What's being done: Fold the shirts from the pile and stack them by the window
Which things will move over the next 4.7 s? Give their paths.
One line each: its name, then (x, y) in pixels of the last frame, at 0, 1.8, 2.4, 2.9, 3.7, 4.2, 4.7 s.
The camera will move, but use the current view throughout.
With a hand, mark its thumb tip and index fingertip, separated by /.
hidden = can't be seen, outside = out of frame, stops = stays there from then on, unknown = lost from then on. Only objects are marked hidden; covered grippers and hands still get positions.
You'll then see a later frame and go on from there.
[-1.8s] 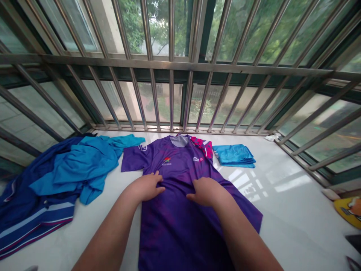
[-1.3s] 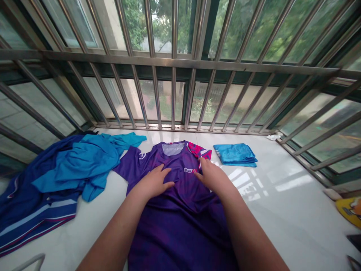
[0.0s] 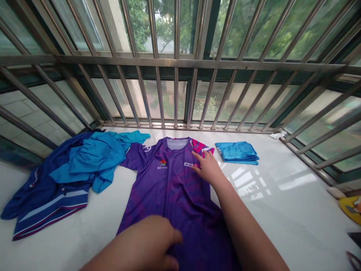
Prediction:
purple jersey with pink striped sleeve: (175, 197) (185, 201) (180, 202) (184, 205) (177, 208) (176, 204) (176, 202)
folded light blue shirt: (237, 152) hidden (271, 172) (281, 179) stops

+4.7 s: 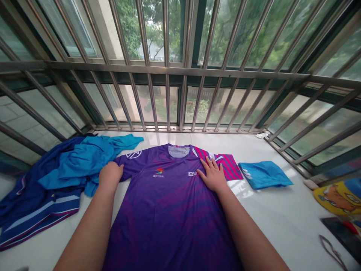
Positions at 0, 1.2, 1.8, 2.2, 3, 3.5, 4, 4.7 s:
purple jersey with pink striped sleeve: (171, 205) (169, 211) (172, 215) (177, 210) (178, 210) (176, 210) (180, 207) (174, 210)
left hand: (122, 164)/(115, 165) (135, 175)/(138, 173) (132, 177)/(139, 173) (133, 176)/(138, 175) (138, 175)/(135, 178) (137, 171)/(133, 177) (190, 157)/(190, 160) (191, 159)/(188, 154)
right hand: (198, 169)/(201, 159) (169, 176)/(175, 176) (164, 190)/(166, 194) (139, 203)/(142, 197) (141, 200)/(144, 181) (227, 158)/(228, 159) (232, 154)/(234, 155) (198, 191)/(199, 189)

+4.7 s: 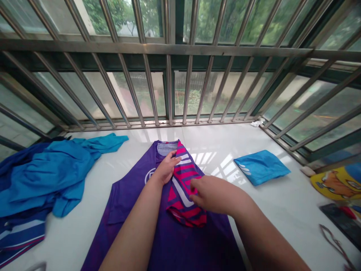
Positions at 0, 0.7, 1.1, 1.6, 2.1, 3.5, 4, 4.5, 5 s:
purple jersey with pink striped sleeve: (168, 212) (168, 213) (169, 212) (173, 211) (173, 211) (165, 225) (164, 231) (163, 234) (160, 236)
left hand: (183, 157)/(180, 152) (185, 160)/(182, 152) (187, 164)/(188, 163) (183, 163)/(187, 156) (179, 160)/(183, 153) (130, 195)/(124, 179) (122, 193)/(122, 181) (112, 201)/(116, 195) (101, 202)/(110, 194)
right hand: (192, 196)/(194, 192) (207, 165)/(209, 165) (207, 163)/(208, 162) (186, 167)/(185, 154) (183, 154)/(184, 143) (178, 153)/(181, 142) (207, 212)/(207, 198) (214, 201)/(211, 195) (195, 212)/(194, 201)

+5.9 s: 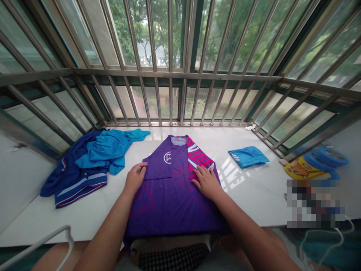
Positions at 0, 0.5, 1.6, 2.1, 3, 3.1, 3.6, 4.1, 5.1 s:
purple jersey with pink striped sleeve: (176, 190) (178, 190) (180, 186) (180, 185) (179, 187) (180, 190) (180, 191) (180, 190) (179, 197)
left hand: (145, 167)/(147, 165) (168, 149)/(171, 145) (172, 142)/(168, 136) (172, 142)/(169, 137) (160, 155)/(162, 155) (159, 161)/(162, 162) (173, 156)/(170, 148) (159, 151)/(159, 147) (148, 189)/(153, 187)
right hand: (192, 178)/(192, 170) (183, 148)/(185, 140) (191, 142)/(195, 138) (188, 142)/(189, 138) (196, 153)/(194, 154) (197, 162)/(194, 162) (187, 155)/(190, 147) (197, 152)/(197, 149) (208, 189)/(203, 185)

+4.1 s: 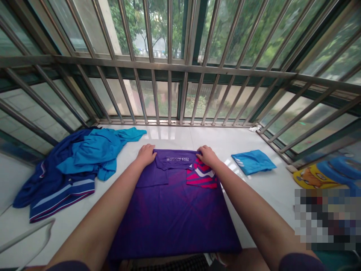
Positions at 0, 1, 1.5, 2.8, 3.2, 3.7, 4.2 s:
purple jersey with pink striped sleeve: (177, 197) (176, 209) (177, 208) (173, 213) (176, 212) (177, 197) (175, 197)
left hand: (155, 153)/(156, 149) (140, 199)/(147, 196) (151, 187)/(150, 174) (136, 200)/(140, 194) (156, 191)/(155, 176) (150, 175)/(149, 168) (138, 184)/(138, 185)
right hand: (197, 155)/(197, 152) (208, 200)/(203, 194) (203, 182)/(204, 170) (211, 208)/(207, 194) (197, 190)/(198, 175) (202, 178)/(203, 167) (219, 187)/(215, 185)

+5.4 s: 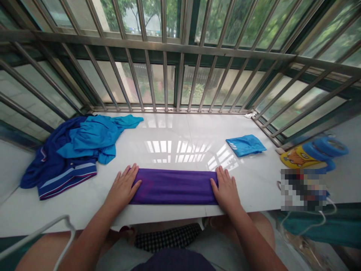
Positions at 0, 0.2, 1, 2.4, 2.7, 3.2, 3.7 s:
purple jersey with pink striped sleeve: (176, 187) (176, 186) (175, 173) (186, 171) (173, 172) stops
left hand: (138, 181)/(138, 167) (141, 178)/(139, 167) (126, 189)/(138, 177) (134, 169)/(136, 168) stops
right hand: (213, 179)/(216, 168) (210, 180)/(212, 168) (222, 185)/(214, 175) (219, 157)/(223, 152) (152, 174)/(152, 169) (155, 174)/(155, 166) (193, 148)/(192, 141)

